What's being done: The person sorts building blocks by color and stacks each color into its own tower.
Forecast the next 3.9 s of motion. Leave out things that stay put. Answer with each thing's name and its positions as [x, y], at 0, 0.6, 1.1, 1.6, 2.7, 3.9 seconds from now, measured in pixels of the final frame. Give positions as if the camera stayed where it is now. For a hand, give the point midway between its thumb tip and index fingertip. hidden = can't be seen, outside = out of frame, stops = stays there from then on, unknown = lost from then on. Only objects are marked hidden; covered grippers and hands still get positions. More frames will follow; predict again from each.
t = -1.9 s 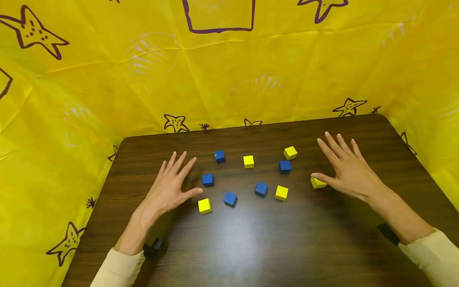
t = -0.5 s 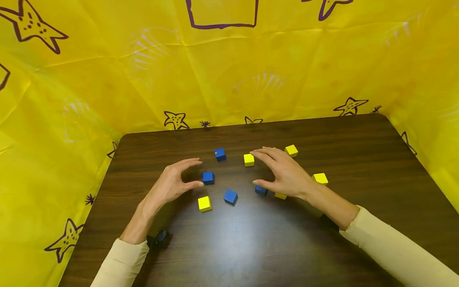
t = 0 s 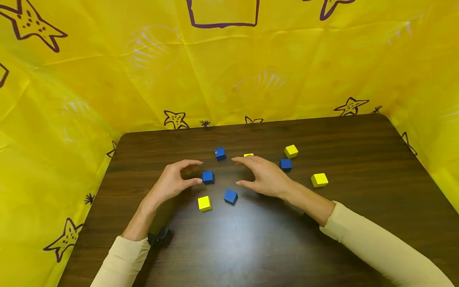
blue cube block: [208, 177] [208, 177] [208, 177] [208, 177] [208, 186] [208, 187]
left hand: [198, 173] [200, 175] [203, 178] [203, 178] [202, 188] [202, 188]
right hand: [232, 173] [220, 175] [211, 176] [208, 177] [208, 187] [212, 177]

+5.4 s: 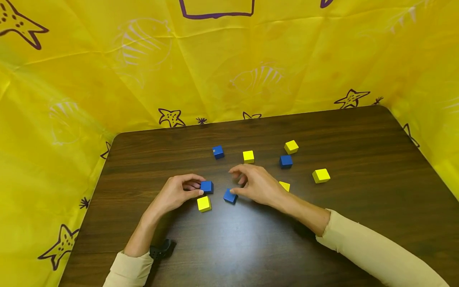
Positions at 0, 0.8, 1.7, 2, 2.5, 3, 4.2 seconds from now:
blue cube block: [230, 196] [230, 195] [229, 197] [228, 196] [226, 192] [221, 187] [217, 186]
right hand: [228, 184] [228, 197] [227, 201] [228, 200] [225, 194] [219, 188] [216, 188]

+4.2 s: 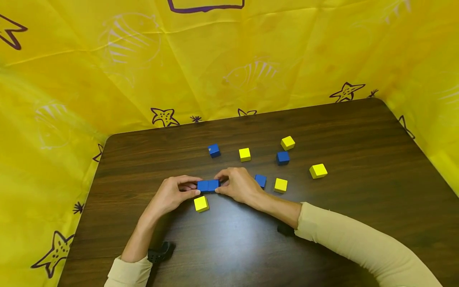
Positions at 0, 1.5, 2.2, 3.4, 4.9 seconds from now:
blue cube block: [260, 181] hidden hidden [260, 180] [246, 174]
right hand: [213, 188] [219, 177] [237, 173] [256, 180] [244, 175]

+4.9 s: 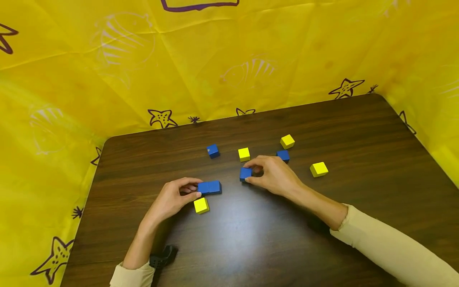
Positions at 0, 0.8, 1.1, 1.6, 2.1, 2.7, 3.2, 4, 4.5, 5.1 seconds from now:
blue cube block: [245, 175] [227, 173] [221, 175] [211, 179] [205, 181] [202, 184] stops
right hand: [243, 176] [224, 174] [218, 177] [208, 180] [201, 182] [198, 185] [197, 185] [197, 184] [224, 165] [248, 154]

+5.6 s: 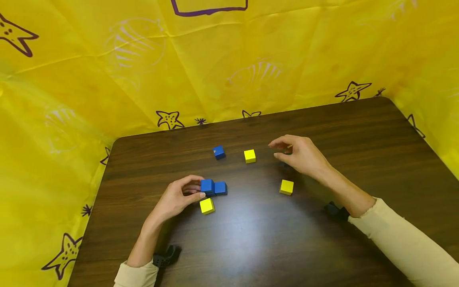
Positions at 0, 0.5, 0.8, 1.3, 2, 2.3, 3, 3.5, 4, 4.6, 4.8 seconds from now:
blue cube block: [288, 158] [288, 158] [288, 158] [288, 159] [286, 158] [281, 158] [261, 161] [249, 166] [237, 172] [223, 179] [220, 180]
right hand: [271, 151] [284, 152] [286, 154] [287, 159] [285, 158] [281, 158] [260, 163] [248, 168] [234, 175] [220, 181] [218, 182]

